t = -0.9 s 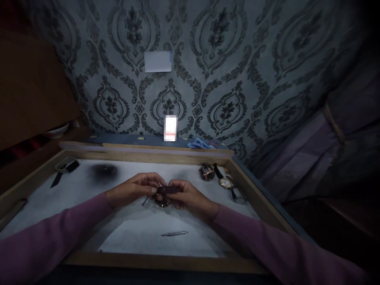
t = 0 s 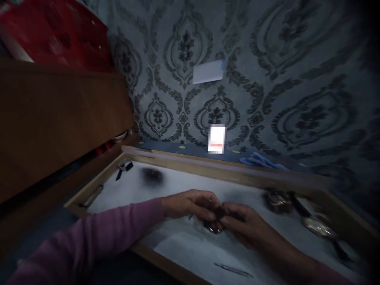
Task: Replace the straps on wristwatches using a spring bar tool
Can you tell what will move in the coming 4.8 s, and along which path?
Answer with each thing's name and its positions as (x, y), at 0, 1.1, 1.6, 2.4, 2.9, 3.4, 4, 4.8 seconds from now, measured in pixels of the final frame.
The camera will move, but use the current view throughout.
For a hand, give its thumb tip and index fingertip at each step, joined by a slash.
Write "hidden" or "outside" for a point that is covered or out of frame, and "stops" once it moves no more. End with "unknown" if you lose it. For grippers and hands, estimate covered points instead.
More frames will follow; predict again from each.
wristwatch with brown strap: (214, 224) (219, 225) (218, 223) (216, 227) (214, 224) (213, 224) (214, 216) (210, 211)
left hand: (216, 220)/(215, 211) (217, 215)/(212, 209) (219, 218)/(213, 214) (224, 216)/(216, 211) (217, 211)/(215, 204) (218, 211)/(213, 209) (217, 195)/(199, 200) (205, 204)/(196, 205)
right hand: (213, 213)/(219, 224) (220, 217)/(216, 214) (218, 221)/(221, 219) (222, 218)/(223, 215) (222, 212)/(223, 209) (221, 211)/(222, 209) (233, 197)/(235, 200) (230, 204)/(232, 209)

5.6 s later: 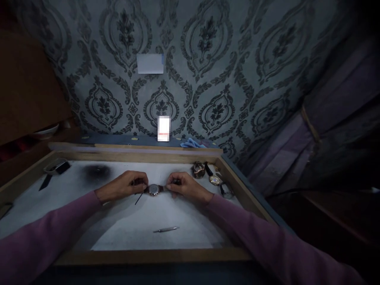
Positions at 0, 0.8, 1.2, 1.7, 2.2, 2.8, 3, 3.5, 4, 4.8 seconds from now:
wristwatch with brown strap: (154, 190) (155, 186) (154, 186) (154, 188) (154, 187) (153, 191) (154, 188) (155, 188) (155, 188) (132, 170)
metal spring bar tool: (166, 230) (166, 230) (166, 230) (166, 230) (166, 230) (166, 230) (166, 230) (166, 230) (166, 230) (164, 218)
left hand: (148, 188)/(146, 191) (141, 167)/(141, 168) (143, 175)/(144, 177) (147, 178)/(161, 179) (149, 178)/(156, 181) (157, 180)/(164, 184) (155, 182)/(166, 184) (146, 182)/(156, 177) (144, 192)/(147, 189) (129, 179)/(125, 178)
right hand: (165, 187)/(168, 187) (169, 177)/(171, 177) (169, 182)/(170, 181) (169, 184)/(170, 184) (170, 184)/(169, 185) (169, 185)/(168, 185) (170, 183)/(168, 184) (170, 181)/(170, 185) (169, 204)/(167, 200) (172, 214)/(171, 221)

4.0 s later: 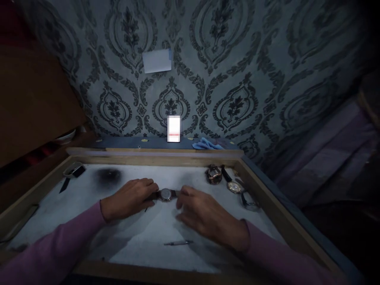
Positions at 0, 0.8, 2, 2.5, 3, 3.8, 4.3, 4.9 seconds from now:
wristwatch with brown strap: (166, 194) (140, 175) (129, 185) stops
metal spring bar tool: (179, 243) (175, 231) (183, 198) (178, 195) (177, 196) (175, 193) (177, 197) (176, 200)
left hand: (153, 200)/(156, 196) (137, 187)/(133, 186) (146, 189)/(160, 191) (151, 195)/(160, 200) (150, 198)/(160, 202) (153, 207)/(153, 205) (155, 209)/(154, 208) (146, 203)/(162, 202)
right hand: (180, 215)/(177, 211) (184, 228)/(182, 237) (183, 197)/(183, 202) (178, 194)/(179, 200) (176, 195)/(176, 202) (173, 195)/(176, 200) (176, 195)/(174, 202) (181, 200)/(180, 198)

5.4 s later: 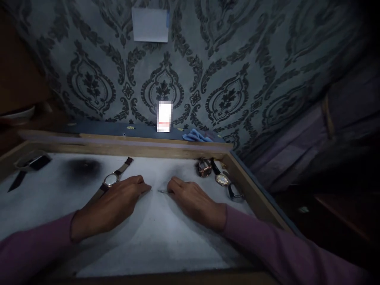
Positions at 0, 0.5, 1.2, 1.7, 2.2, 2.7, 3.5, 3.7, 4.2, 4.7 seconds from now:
metal spring bar tool: (167, 192) (167, 192) (166, 194) (166, 192) (164, 193) (161, 192) (159, 193) stops
left hand: (138, 192)/(151, 193) (137, 196)/(145, 203) (137, 199)/(145, 205) (138, 199)/(149, 202) (139, 199)/(147, 203) stops
right hand: (173, 192)/(170, 194) (172, 193)/(169, 196) (173, 193)/(170, 197) (168, 193)/(161, 196) (168, 195)/(165, 197) stops

